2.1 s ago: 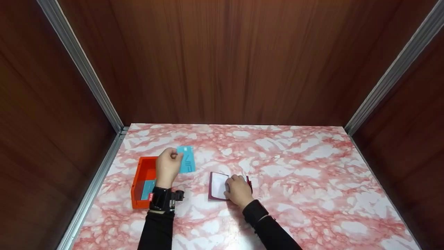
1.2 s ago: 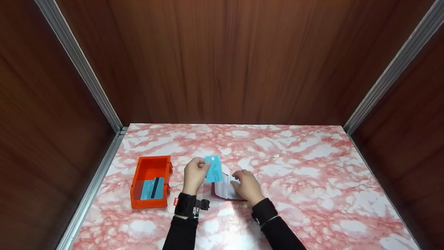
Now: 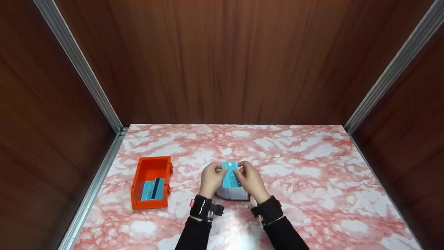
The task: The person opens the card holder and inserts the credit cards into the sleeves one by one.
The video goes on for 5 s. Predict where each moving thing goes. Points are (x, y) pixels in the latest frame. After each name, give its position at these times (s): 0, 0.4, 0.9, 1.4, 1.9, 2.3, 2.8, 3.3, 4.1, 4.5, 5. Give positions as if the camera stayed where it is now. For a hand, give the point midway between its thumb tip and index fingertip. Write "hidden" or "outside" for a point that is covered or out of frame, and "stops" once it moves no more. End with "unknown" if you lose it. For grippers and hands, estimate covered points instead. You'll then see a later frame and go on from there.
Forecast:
turquoise credit card with VIP lettering: (230, 174) (230, 175) (235, 173) (235, 177) (233, 180) (233, 182) (233, 183) (233, 185) (231, 186) (230, 186) (226, 186)
left hand: (229, 167) (229, 167) (223, 167) (219, 174) (217, 178) (215, 179) stops
right hand: (239, 166) (240, 166) (244, 165) (244, 168) (242, 171) (241, 173) (241, 175) (241, 176) (239, 178) (238, 179) (235, 179)

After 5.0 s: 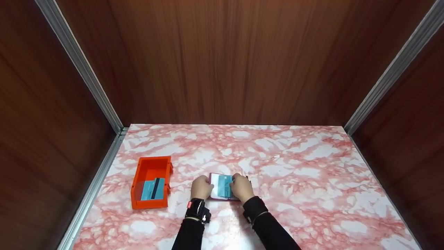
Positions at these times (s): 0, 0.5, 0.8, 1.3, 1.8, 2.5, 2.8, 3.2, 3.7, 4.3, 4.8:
right hand: (235, 179) (230, 179) (230, 179) (236, 176) (243, 174) (244, 176) (242, 177) (240, 178) (236, 179) (230, 180) (226, 182)

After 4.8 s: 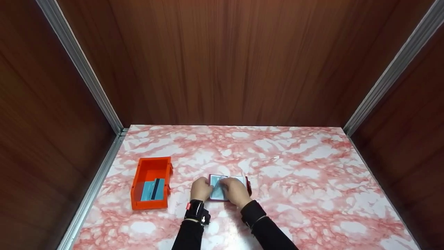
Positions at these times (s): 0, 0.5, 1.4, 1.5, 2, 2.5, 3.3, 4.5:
left hand: (215, 183) (213, 181) (213, 188) (213, 188) (212, 188) (212, 188) (209, 182) (158, 169)

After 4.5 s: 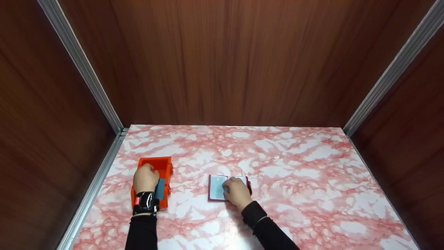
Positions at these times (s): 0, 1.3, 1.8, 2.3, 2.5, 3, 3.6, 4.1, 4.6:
turquoise credit card with black stripe: (160, 189) (161, 189) (161, 190) (161, 189) (161, 189) (161, 188) (161, 185) (158, 177) (157, 160)
left hand: (158, 169) (161, 183) (162, 183) (163, 182) (162, 182) (162, 182) (159, 180) (153, 171) (155, 156)

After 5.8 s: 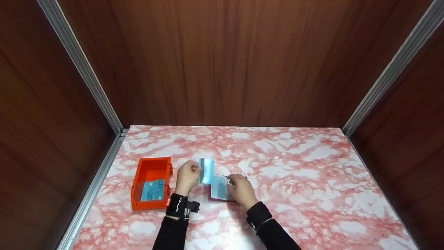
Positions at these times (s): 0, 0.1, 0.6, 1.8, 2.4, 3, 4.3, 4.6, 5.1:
turquoise credit card with black stripe: (206, 171) (210, 173) (222, 181) (228, 180) (234, 177) (235, 180) (234, 184) stops
left hand: (204, 165) (207, 167) (219, 175) (225, 173) (213, 174) (214, 181) stops
right hand: (231, 179) (233, 175) (236, 168) (237, 169) (242, 168) (242, 172) (239, 176) stops

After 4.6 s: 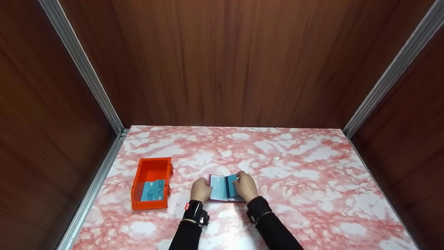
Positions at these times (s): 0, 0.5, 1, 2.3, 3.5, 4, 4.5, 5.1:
turquoise credit card with black stripe: (233, 185) (233, 186) (232, 186) (224, 187) (219, 188) stops

